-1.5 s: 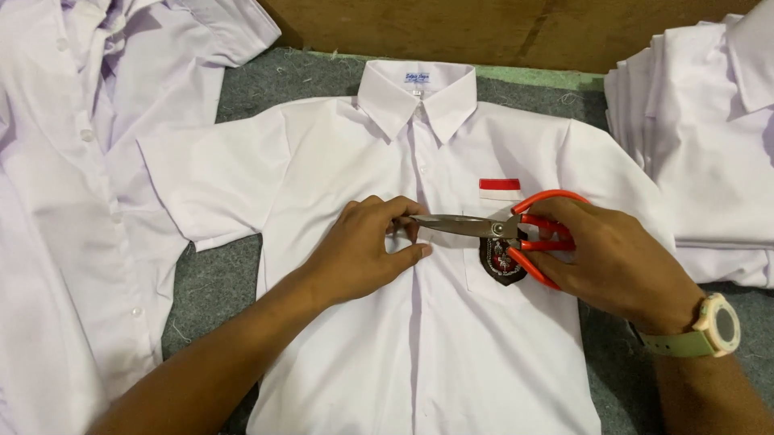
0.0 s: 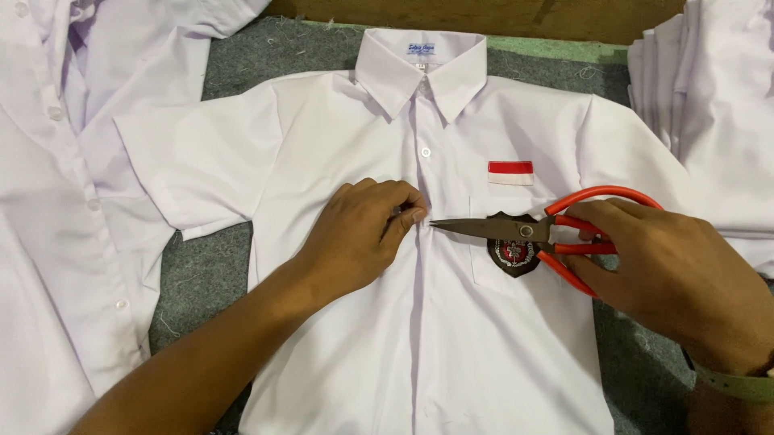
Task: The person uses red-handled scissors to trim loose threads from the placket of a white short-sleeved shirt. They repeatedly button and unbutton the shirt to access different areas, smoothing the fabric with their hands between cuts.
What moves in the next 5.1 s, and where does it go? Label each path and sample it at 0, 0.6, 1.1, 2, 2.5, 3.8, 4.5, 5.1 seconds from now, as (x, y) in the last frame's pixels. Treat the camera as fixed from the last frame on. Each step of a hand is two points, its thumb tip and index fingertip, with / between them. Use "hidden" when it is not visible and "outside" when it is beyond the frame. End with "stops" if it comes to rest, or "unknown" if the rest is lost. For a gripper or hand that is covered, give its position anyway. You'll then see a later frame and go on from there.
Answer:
red-handled scissors: (537, 231) (532, 228) (530, 234) (524, 233) (522, 232) (510, 231) (535, 215) (536, 236)
left hand: (418, 210)/(416, 223) (417, 209)/(416, 221) (415, 207)/(413, 220) (413, 207)/(412, 220) (411, 206)/(411, 218) (398, 208)/(405, 223) (328, 50)/outside (414, 244)/(418, 224)
right hand: (575, 260)/(564, 220) (562, 257)/(568, 209) (564, 258)/(572, 222) (559, 255)/(569, 224) (552, 253)/(565, 224) (541, 252)/(537, 214) (567, 254)/(570, 202) (570, 265)/(561, 223)

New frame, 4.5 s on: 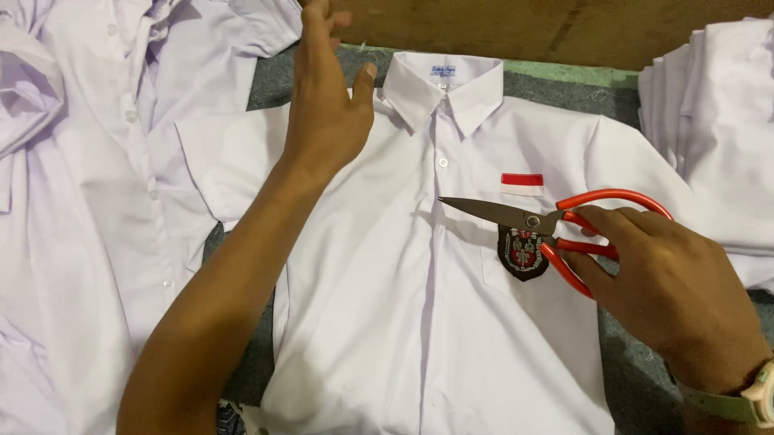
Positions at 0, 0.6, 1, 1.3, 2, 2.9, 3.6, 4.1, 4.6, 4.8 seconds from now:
red-handled scissors: (544, 224) (545, 244) (543, 246) (541, 243) (542, 240) (541, 249) (534, 246) (529, 247) stops
left hand: (362, 72)/outside (430, 244)/(434, 227) (435, 234)/(438, 227) (432, 230)/(433, 231) (426, 226)/(426, 231) (428, 227)/(441, 225) (426, 229)/(439, 229) stops
right hand: (573, 260)/(577, 213) (576, 272)/(569, 233) (575, 272)/(570, 236) (575, 269)/(561, 234) (580, 271)/(567, 230) (574, 279)/(566, 245) (575, 274)/(563, 232) (565, 281)/(563, 243) (550, 268)/(551, 247) (549, 270)/(554, 249)

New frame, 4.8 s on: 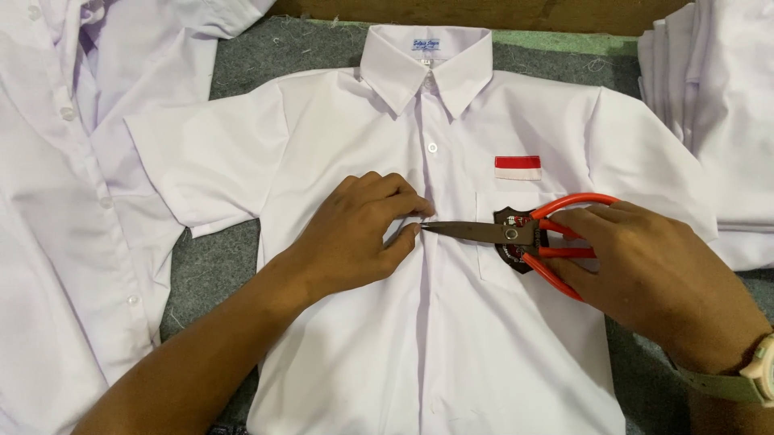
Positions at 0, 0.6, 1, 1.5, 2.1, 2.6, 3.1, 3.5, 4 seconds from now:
red-handled scissors: (522, 234) (544, 216) (545, 214) (551, 208) (545, 219) (540, 226) (538, 228) (537, 229) (532, 232)
left hand: (413, 227)/(430, 220) (429, 234)/(432, 219) (429, 220)/(426, 223) (404, 196)/(404, 211) (417, 225)/(429, 220) (423, 218)/(424, 215) (419, 218)/(401, 204) (420, 221)/(405, 200) (418, 220)/(400, 207)
right hand: (549, 259)/(554, 236) (567, 250)/(568, 209) (572, 245)/(574, 201) (579, 243)/(582, 203) (585, 249)/(563, 218) (576, 258)/(554, 220) (572, 258)/(555, 222) (576, 259)/(558, 226) (568, 263)/(552, 223)

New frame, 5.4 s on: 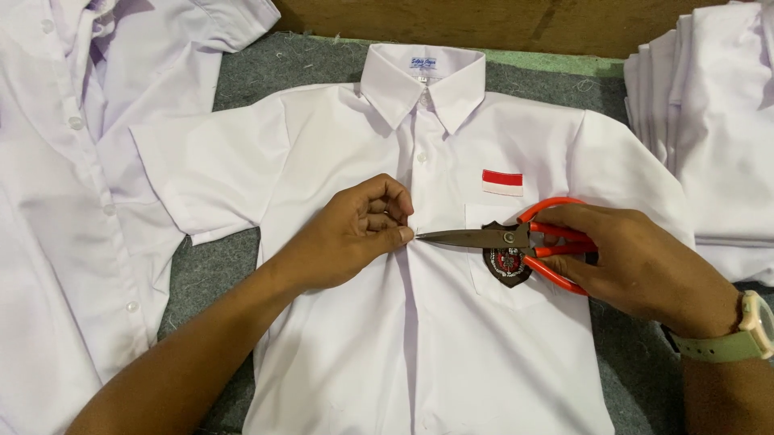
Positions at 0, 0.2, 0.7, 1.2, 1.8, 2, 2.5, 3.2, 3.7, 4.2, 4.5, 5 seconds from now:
red-handled scissors: (518, 238) (518, 237) (519, 231) (516, 230) (518, 229) (516, 231) (519, 232) (517, 252) (516, 247) (529, 222) (525, 227) (525, 235)
left hand: (412, 232)/(407, 220) (410, 227)/(407, 219) (407, 227)/(410, 221) (410, 228)/(411, 224) (412, 229)/(404, 216) (411, 230)/(406, 215) (410, 227)/(402, 209) (409, 226)/(398, 207) (409, 229)/(401, 210) (421, 242)/(419, 234) (421, 240)/(424, 233) (410, 215)/(413, 222)
right hand: (548, 256)/(521, 231) (553, 264)/(526, 227) (567, 249)/(543, 208) (552, 247)/(540, 209) (568, 247)/(545, 206) (561, 252)/(539, 213) (548, 254)/(542, 211) (542, 283)/(535, 253) (542, 270)/(532, 251) (561, 250)/(549, 214) (555, 253)/(544, 221) (551, 258)/(541, 229)

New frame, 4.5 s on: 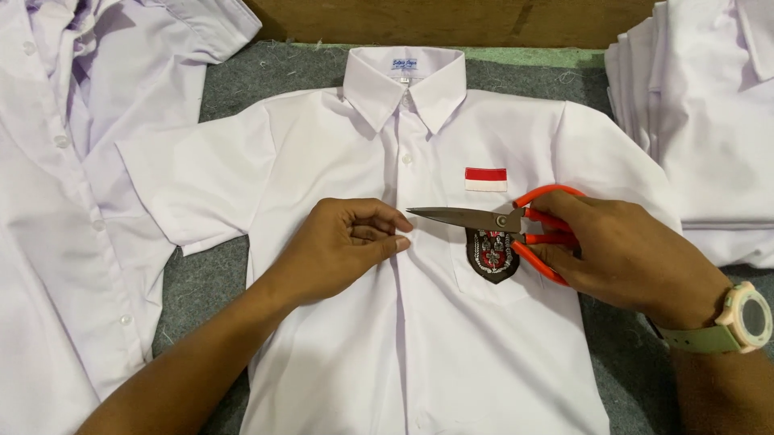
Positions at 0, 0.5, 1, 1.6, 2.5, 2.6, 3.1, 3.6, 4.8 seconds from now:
red-handled scissors: (512, 222) (511, 230) (509, 235) (508, 236) (507, 238) (506, 237) (502, 235) stops
left hand: (407, 240)/(410, 233) (394, 216)/(397, 223) (399, 232)/(394, 217) (397, 231)/(391, 214) (399, 233)/(389, 210) (398, 231)/(390, 210) (398, 234)/(393, 213) (398, 236)/(394, 214) (404, 246)/(403, 217)
right hand: (541, 247)/(529, 216) (537, 252)/(528, 223) (534, 260)/(518, 226) (534, 263)/(527, 226) (536, 259)/(534, 234) (533, 258)/(531, 230) (524, 258)/(508, 227) stops

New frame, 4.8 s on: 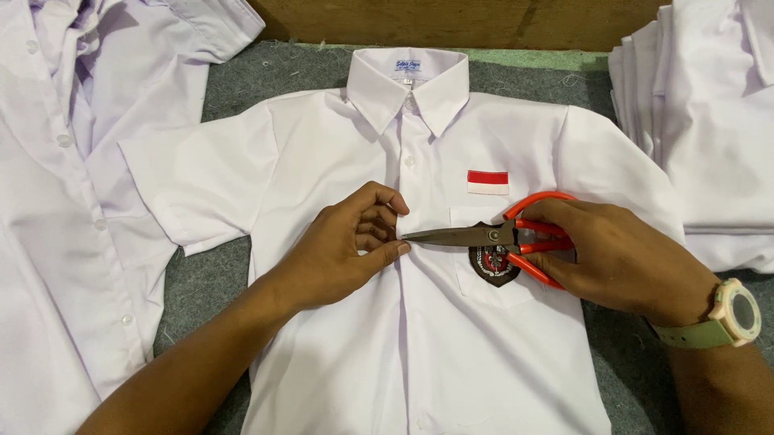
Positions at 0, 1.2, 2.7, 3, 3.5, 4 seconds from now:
left hand: (407, 248)/(405, 219) (405, 245)/(401, 218) (404, 243)/(398, 207) (405, 244)/(401, 212) (406, 239)/(407, 239) (399, 239)/(408, 239)
right hand: (523, 258)/(510, 226) (537, 249)/(537, 213) (530, 264)/(529, 230) (532, 260)/(524, 226) (540, 256)/(533, 222) (541, 259)/(532, 227)

